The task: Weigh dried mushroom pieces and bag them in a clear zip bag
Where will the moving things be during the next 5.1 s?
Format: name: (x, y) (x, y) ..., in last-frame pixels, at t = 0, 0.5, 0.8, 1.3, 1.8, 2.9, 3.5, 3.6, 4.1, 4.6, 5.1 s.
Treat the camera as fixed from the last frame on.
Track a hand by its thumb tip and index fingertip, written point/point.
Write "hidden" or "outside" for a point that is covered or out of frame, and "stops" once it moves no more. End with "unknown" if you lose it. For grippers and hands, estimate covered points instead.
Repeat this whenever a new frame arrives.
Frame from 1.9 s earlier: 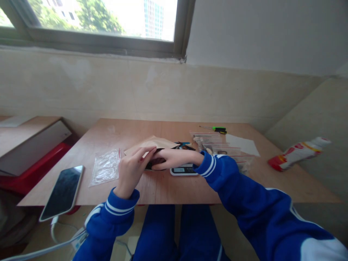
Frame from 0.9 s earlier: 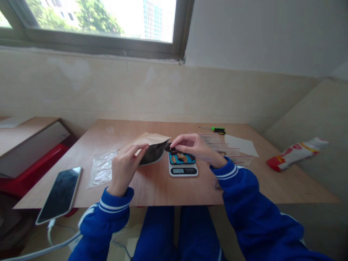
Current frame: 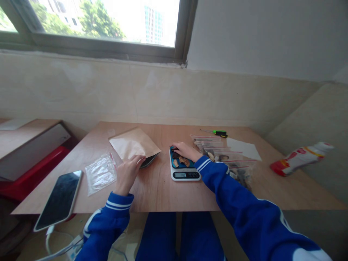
clear zip bag: (101, 173) (101, 173) (101, 173) (101, 173) (101, 173) (131, 153) (183, 164) (179, 162) (163, 168) (168, 179) (168, 167)
left hand: (143, 161)/(144, 159) (142, 160)/(143, 158) (143, 161)/(144, 160) (140, 163)/(142, 161) (138, 167)/(139, 165) (129, 169)/(124, 170) (177, 187)/(179, 186) (177, 190)/(183, 184) (160, 184)/(154, 169) (157, 181)/(155, 175) (157, 165)/(154, 159)
right hand: (174, 151)/(169, 148) (187, 149)/(183, 148) (186, 145)/(183, 145) (187, 140)/(184, 143) (212, 158)/(204, 158) (221, 176)/(209, 174) (198, 170)/(185, 165) (195, 169)/(184, 167) (165, 181)/(165, 184) (180, 172)/(179, 180) (188, 163)/(190, 156)

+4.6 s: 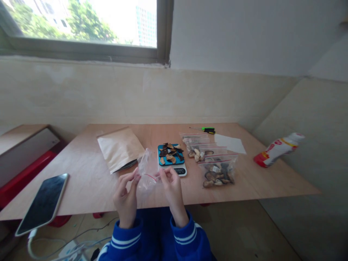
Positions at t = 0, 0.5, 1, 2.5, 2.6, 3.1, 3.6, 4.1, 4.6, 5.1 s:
clear zip bag: (146, 175) (147, 163) (153, 167) (151, 172) (151, 172) (152, 173) stops
tan dried mushroom piece: (171, 159) (171, 159) (171, 159) (170, 152) (171, 148) hidden hidden hidden hidden hidden
dark dried mushroom strips: hidden hidden hidden hidden hidden hidden (162, 152) (162, 152) (162, 152) (155, 159)
left hand: (138, 178)/(137, 172) (139, 163)/(136, 157) (146, 168)/(144, 164) (145, 168)/(142, 164) (146, 168)/(143, 165) stops
right hand: (160, 168)/(161, 176) (174, 160)/(176, 153) (178, 158)/(173, 155) (169, 154)/(168, 147) (168, 150)/(169, 143) (170, 151)/(167, 148) (169, 152)/(169, 146) (175, 151)/(174, 143) (179, 151)/(176, 149) (159, 157)/(155, 152)

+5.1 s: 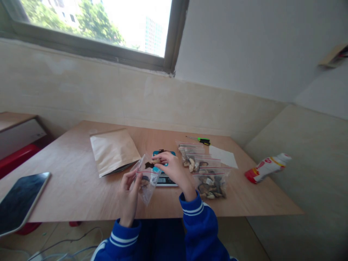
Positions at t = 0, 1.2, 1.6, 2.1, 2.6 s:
clear zip bag: (146, 182) (143, 181) (144, 181) (142, 181) (137, 181)
dark dried mushroom piece: (162, 151) (162, 151) (162, 151) (162, 151) (160, 159)
curled brown dried mushroom piece: hidden (163, 160) (163, 156) (153, 169) (150, 169)
left hand: (141, 175)/(138, 172) (136, 175)/(133, 172) (138, 175)/(136, 172) (136, 174)/(134, 172) (128, 173)/(126, 170)
right hand: (154, 164)/(151, 159) (165, 159)/(161, 159) (164, 153)/(163, 150) (159, 157)/(155, 156) (160, 161)/(157, 160)

